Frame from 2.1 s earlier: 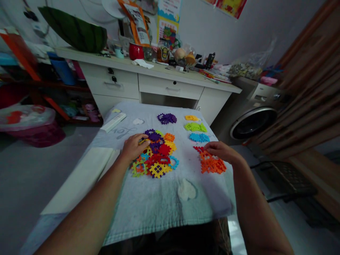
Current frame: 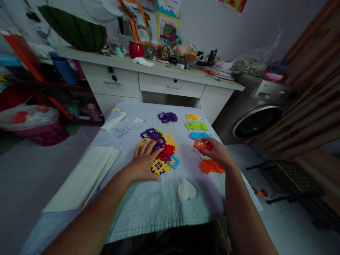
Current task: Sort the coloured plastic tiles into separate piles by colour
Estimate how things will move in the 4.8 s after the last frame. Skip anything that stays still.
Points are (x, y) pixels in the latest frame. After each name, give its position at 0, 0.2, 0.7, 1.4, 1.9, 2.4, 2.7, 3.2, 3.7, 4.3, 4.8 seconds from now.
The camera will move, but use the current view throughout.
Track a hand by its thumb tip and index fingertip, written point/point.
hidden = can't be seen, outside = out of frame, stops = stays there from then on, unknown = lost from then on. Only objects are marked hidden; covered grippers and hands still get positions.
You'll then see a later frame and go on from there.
orange plastic tile: (200, 145) (216, 156) (219, 165) hidden hidden hidden hidden hidden hidden hidden hidden
solid red tile: (168, 149) (168, 149) (168, 149) (168, 149) (169, 148) (167, 149) (167, 150) (203, 146) (204, 149) hidden hidden
red frame tile: hidden hidden hidden hidden hidden hidden hidden hidden hidden (161, 149) (185, 137)
yellow window tile: (158, 166) (158, 166) (159, 161) (158, 157) (157, 152) stops
left hand: (158, 180)/(162, 150) (160, 174)/(162, 149) (160, 169)/(160, 148) (163, 162)/(160, 146) (161, 157)/(159, 145) (162, 156)/(159, 146) (155, 146)/(154, 142) (144, 139)/(145, 139) stops
right hand: (202, 150)/(201, 140) (218, 160)/(214, 149) (216, 168)/(213, 158) (196, 160)/(197, 152) (171, 151)/(167, 147) (172, 153)/(168, 150) (172, 152)/(167, 151) (208, 142)/(205, 142) (207, 144)/(205, 140) (162, 154)/(162, 152) (186, 143)/(185, 142)

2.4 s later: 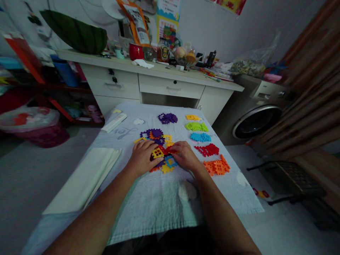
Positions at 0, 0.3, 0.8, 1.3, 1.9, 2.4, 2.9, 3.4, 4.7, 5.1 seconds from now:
solid red tile: (167, 150) (167, 151) (203, 147) (204, 150) hidden hidden hidden hidden hidden hidden
red frame tile: hidden hidden hidden hidden (161, 150) (185, 138) (211, 147) hidden hidden hidden
yellow plastic tile: hidden hidden (172, 147) (172, 147) (172, 147) (172, 147) (172, 147) (172, 147) (190, 115) (189, 116)
left hand: (162, 158)/(159, 147) (156, 147)/(154, 143) (144, 140)/(145, 140) (144, 141)/(145, 140) (144, 142)/(145, 141) (145, 142)/(145, 141) (144, 142)/(145, 141) (145, 142)/(144, 141) (148, 142)/(148, 140) (148, 143)/(148, 140)
right hand: (173, 154)/(168, 151) (172, 153)/(168, 152) (208, 143)/(205, 142) (207, 145)/(205, 141) (162, 155)/(162, 153) (186, 144)/(185, 143) (213, 149)/(212, 148) (192, 148)/(191, 145) (193, 116)/(194, 114) unknown

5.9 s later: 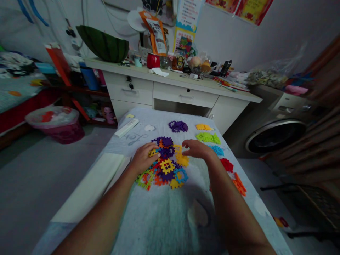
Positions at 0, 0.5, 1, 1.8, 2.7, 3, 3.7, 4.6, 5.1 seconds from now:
solid yellow tile: (182, 159) (181, 152) (180, 152) (183, 153) (203, 126) (202, 126) (202, 126) hidden hidden
solid purple tile: (167, 142) (167, 142) (167, 142) (167, 142) (167, 142) (167, 142) (167, 142) (180, 128) (179, 129)
left hand: (159, 154)/(159, 150) (163, 180)/(158, 150) (168, 183)/(161, 153) (159, 142)/(158, 141) stops
right hand: (184, 153)/(183, 147) (185, 156)/(184, 148) (186, 153)/(183, 148) (189, 158)/(186, 147) (208, 127)/(208, 125) (207, 126)/(205, 126) (178, 139)/(176, 137) (184, 132)/(183, 132) (184, 135)/(185, 132)

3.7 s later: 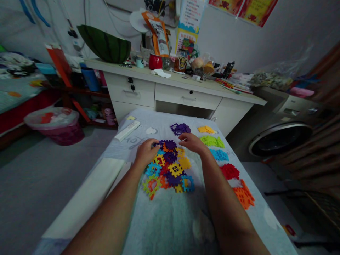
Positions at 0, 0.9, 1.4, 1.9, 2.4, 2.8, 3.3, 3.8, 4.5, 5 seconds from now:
solid purple tile: (171, 145) (182, 131) (182, 132) (181, 132) (181, 132) (181, 132) (181, 132) hidden hidden hidden
orange window tile: hidden (169, 148) (169, 148) (169, 148) (169, 147) (173, 147) (191, 140) (225, 178) (238, 196) hidden
right hand: (180, 143)/(178, 140) (186, 136)/(186, 135) (187, 138)/(187, 135) (183, 142)/(179, 137) (171, 151)/(168, 143) (177, 144)/(176, 145) (195, 140)/(193, 138) (230, 177)/(228, 175) (241, 192)/(236, 187) (211, 183)/(208, 178)

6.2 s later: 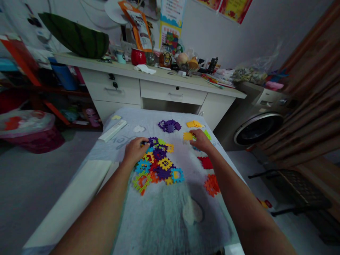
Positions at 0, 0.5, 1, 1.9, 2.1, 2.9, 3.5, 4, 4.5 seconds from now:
solid yellow tile: (189, 137) (191, 123) (189, 124) (191, 124) hidden hidden hidden hidden hidden
yellow cut-out tile: (170, 148) (170, 148) (170, 148) (172, 149) (176, 145) (197, 122) (194, 123) (194, 124) hidden
right hand: (191, 141)/(189, 133) (196, 125)/(196, 123) (192, 124)/(192, 123) (174, 154)/(172, 147) (179, 151)/(177, 143) (197, 124)/(200, 123) (200, 124)/(198, 124) (175, 142)/(173, 140) (171, 153)/(167, 148)

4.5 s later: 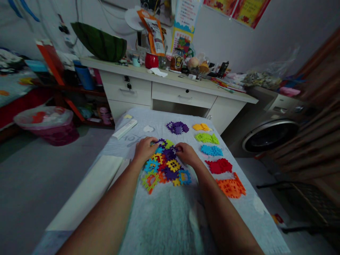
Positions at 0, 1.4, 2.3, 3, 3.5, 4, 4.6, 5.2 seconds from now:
purple cut-out tile: (173, 152) (180, 130) (180, 129) hidden hidden hidden hidden hidden
lime green tile: (169, 143) (169, 143) (173, 143) (176, 143) (204, 131) hidden hidden (206, 137)
right hand: (179, 154)/(175, 149) (184, 137)/(180, 132) (176, 148)/(172, 141) (180, 145)/(179, 141) (205, 134)/(208, 132) unknown

